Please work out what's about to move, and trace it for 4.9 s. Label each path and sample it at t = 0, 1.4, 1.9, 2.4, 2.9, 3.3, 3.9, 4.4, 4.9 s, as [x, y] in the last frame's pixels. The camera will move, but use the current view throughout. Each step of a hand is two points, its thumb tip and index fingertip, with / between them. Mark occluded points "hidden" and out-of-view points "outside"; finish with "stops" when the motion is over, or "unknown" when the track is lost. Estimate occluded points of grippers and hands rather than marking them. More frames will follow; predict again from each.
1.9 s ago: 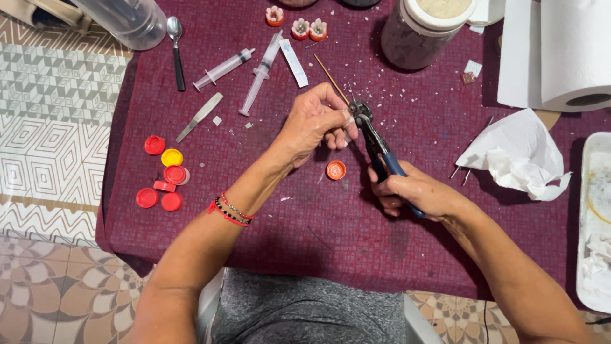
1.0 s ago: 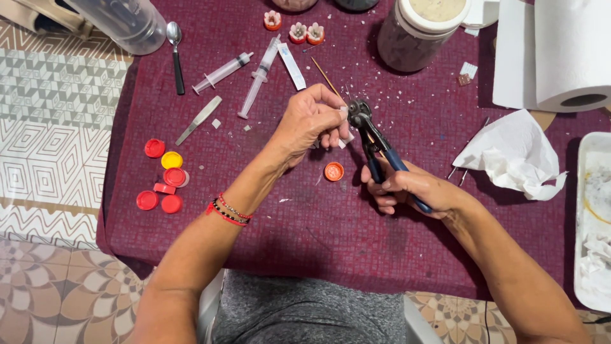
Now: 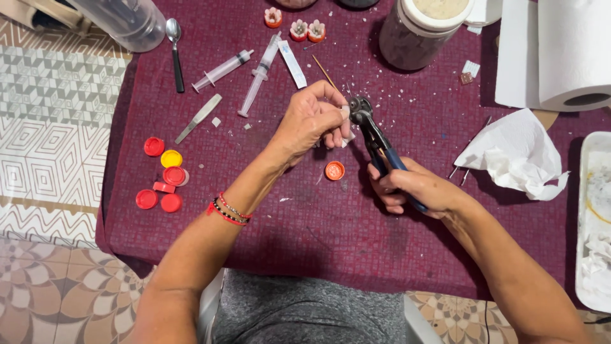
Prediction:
left hand: [349, 114]/[347, 103] [339, 117]/[343, 108] [340, 118]/[343, 108] [339, 119]/[344, 109] [343, 113]/[344, 105] [343, 113]/[343, 105] [343, 114]/[343, 106] [343, 110]/[346, 90] [349, 110]/[347, 98]

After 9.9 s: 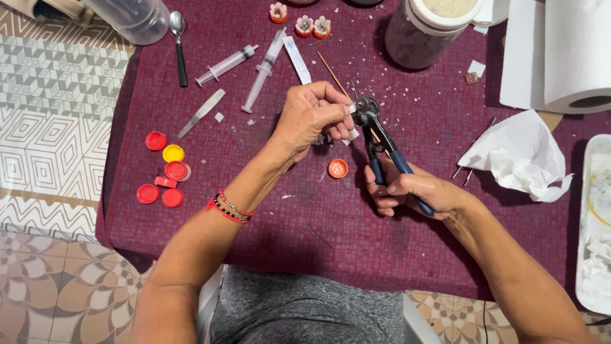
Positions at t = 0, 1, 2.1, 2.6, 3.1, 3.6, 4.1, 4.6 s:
blue-handled tile nippers: [382, 145] [382, 145] [380, 149] [379, 150] [379, 147] [393, 133] [390, 135] [385, 143]
small pale pink tile piece: [351, 109] [349, 111] [347, 115] [345, 117] [345, 114] [347, 95] [348, 93] [348, 109]
left hand: [350, 112]/[352, 103] [344, 110]/[350, 101] [340, 114]/[348, 107] [339, 117]/[348, 109] [340, 113]/[346, 104] [345, 94]/[348, 87] [348, 95]/[353, 80] [351, 113]/[350, 100]
right hand: [388, 195]/[370, 181] [392, 192]/[372, 181] [386, 199]/[372, 187] [384, 199]/[384, 189] [384, 197]/[379, 185] [397, 181]/[382, 170] [391, 188]/[378, 175] [391, 194]/[377, 184]

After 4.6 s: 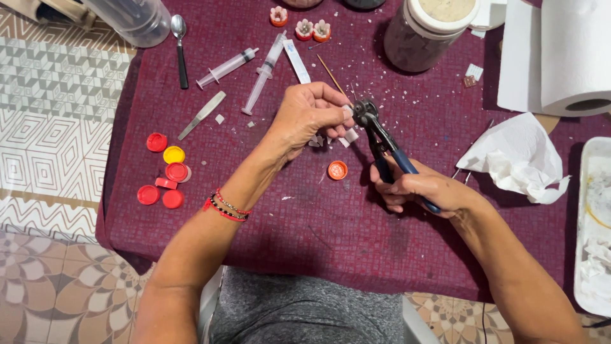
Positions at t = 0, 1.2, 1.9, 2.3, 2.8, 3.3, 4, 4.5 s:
right hand: [390, 195]/[376, 185] [383, 192]/[379, 188] [378, 193]/[382, 194] [386, 186]/[379, 182] [384, 191]/[374, 185] stops

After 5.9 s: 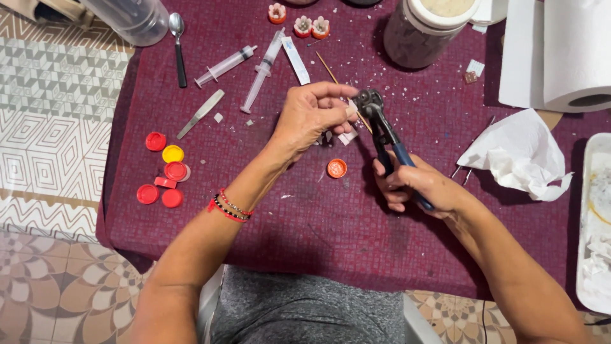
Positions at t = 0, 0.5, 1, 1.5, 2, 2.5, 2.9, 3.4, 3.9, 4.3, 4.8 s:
left hand: [350, 114]/[354, 93] [347, 104]/[350, 95] [345, 107]/[348, 99] [351, 113]/[351, 94] [355, 116]/[350, 105] [358, 120]/[353, 107] [354, 114]/[352, 97] [353, 111]/[350, 97] [352, 115]/[351, 102] [352, 114]/[350, 102] [352, 113]/[353, 90]

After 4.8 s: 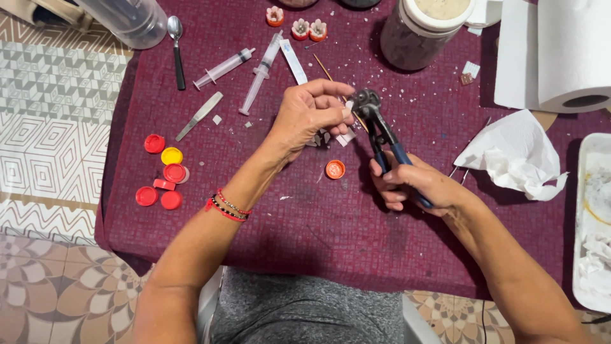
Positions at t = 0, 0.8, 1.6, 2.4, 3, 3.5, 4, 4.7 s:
small pale pink tile piece: [348, 107] [319, 117] hidden hidden hidden hidden hidden hidden
small pale pink tile piece: hidden hidden [315, 133] [335, 106] [338, 111] [343, 106] [347, 114] [346, 116]
left hand: [350, 114]/[351, 92] [319, 116]/[315, 123] [309, 138]/[313, 131] [331, 110]/[337, 100] [338, 115]/[343, 101] [345, 109]/[349, 94] [352, 119]/[350, 106] [350, 121]/[346, 110]
right hand: [382, 181]/[377, 176] [393, 173]/[381, 167] [391, 179]/[377, 166] [387, 179]/[375, 168] [387, 181]/[375, 170] [385, 185]/[373, 174] [384, 192]/[370, 183] [380, 193]/[371, 186]

